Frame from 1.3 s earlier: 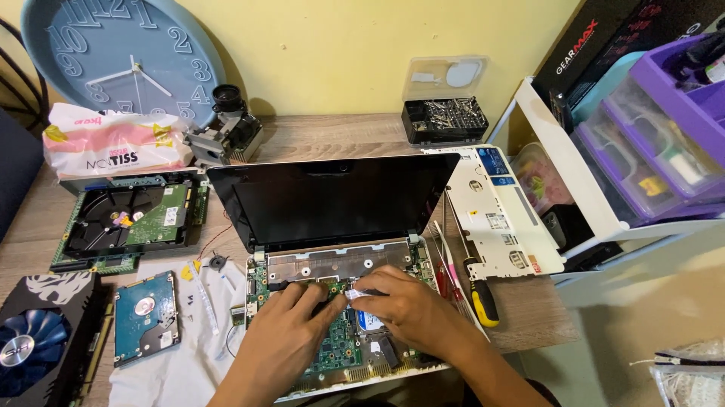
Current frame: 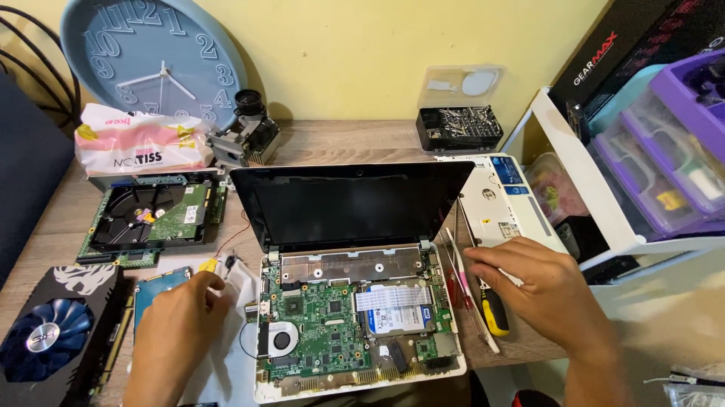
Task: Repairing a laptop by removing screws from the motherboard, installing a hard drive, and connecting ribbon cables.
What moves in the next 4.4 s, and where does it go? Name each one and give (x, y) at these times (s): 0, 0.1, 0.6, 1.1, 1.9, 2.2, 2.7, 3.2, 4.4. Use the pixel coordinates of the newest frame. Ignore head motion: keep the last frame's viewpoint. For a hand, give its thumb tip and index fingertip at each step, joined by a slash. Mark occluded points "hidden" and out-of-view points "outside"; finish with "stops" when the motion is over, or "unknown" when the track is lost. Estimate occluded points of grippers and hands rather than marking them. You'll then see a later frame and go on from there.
narrow white ribbon cable with blue ends: hidden hidden (216, 304) (207, 291) (377, 345) (388, 335) (385, 330) (401, 335) (432, 305)
left hand: (223, 296)/(220, 294) (216, 300)/(218, 288) (234, 348)/(226, 366) (199, 346)/(197, 346) (338, 364)/(350, 353) (346, 354)/(361, 337) (337, 337)/(355, 326) (348, 350)/(372, 336) (384, 338)/(413, 310)
right hand: (473, 272)/(466, 253) (473, 272)/(466, 254) (472, 273)/(464, 253) (463, 282)/(455, 260) (419, 333)/(410, 338) (428, 326)/(426, 333) (426, 320)/(432, 338) (436, 324)/(434, 335) (447, 311)/(446, 298)

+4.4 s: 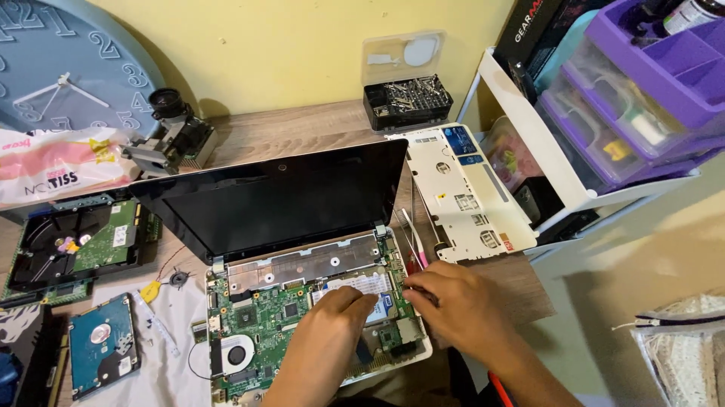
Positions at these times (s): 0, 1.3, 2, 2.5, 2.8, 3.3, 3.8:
left hand: (347, 333)/(373, 300) (365, 320)/(380, 298) (378, 313)/(384, 298) (364, 320)/(379, 306) (364, 321)/(382, 296) (378, 315)/(391, 297) (382, 309)/(392, 298)
right hand: (407, 295)/(405, 283) (400, 289)/(404, 287) (400, 290)/(404, 287) (399, 290)/(404, 286) (399, 289)/(403, 286) (404, 291)/(403, 283) (418, 300)/(400, 298)

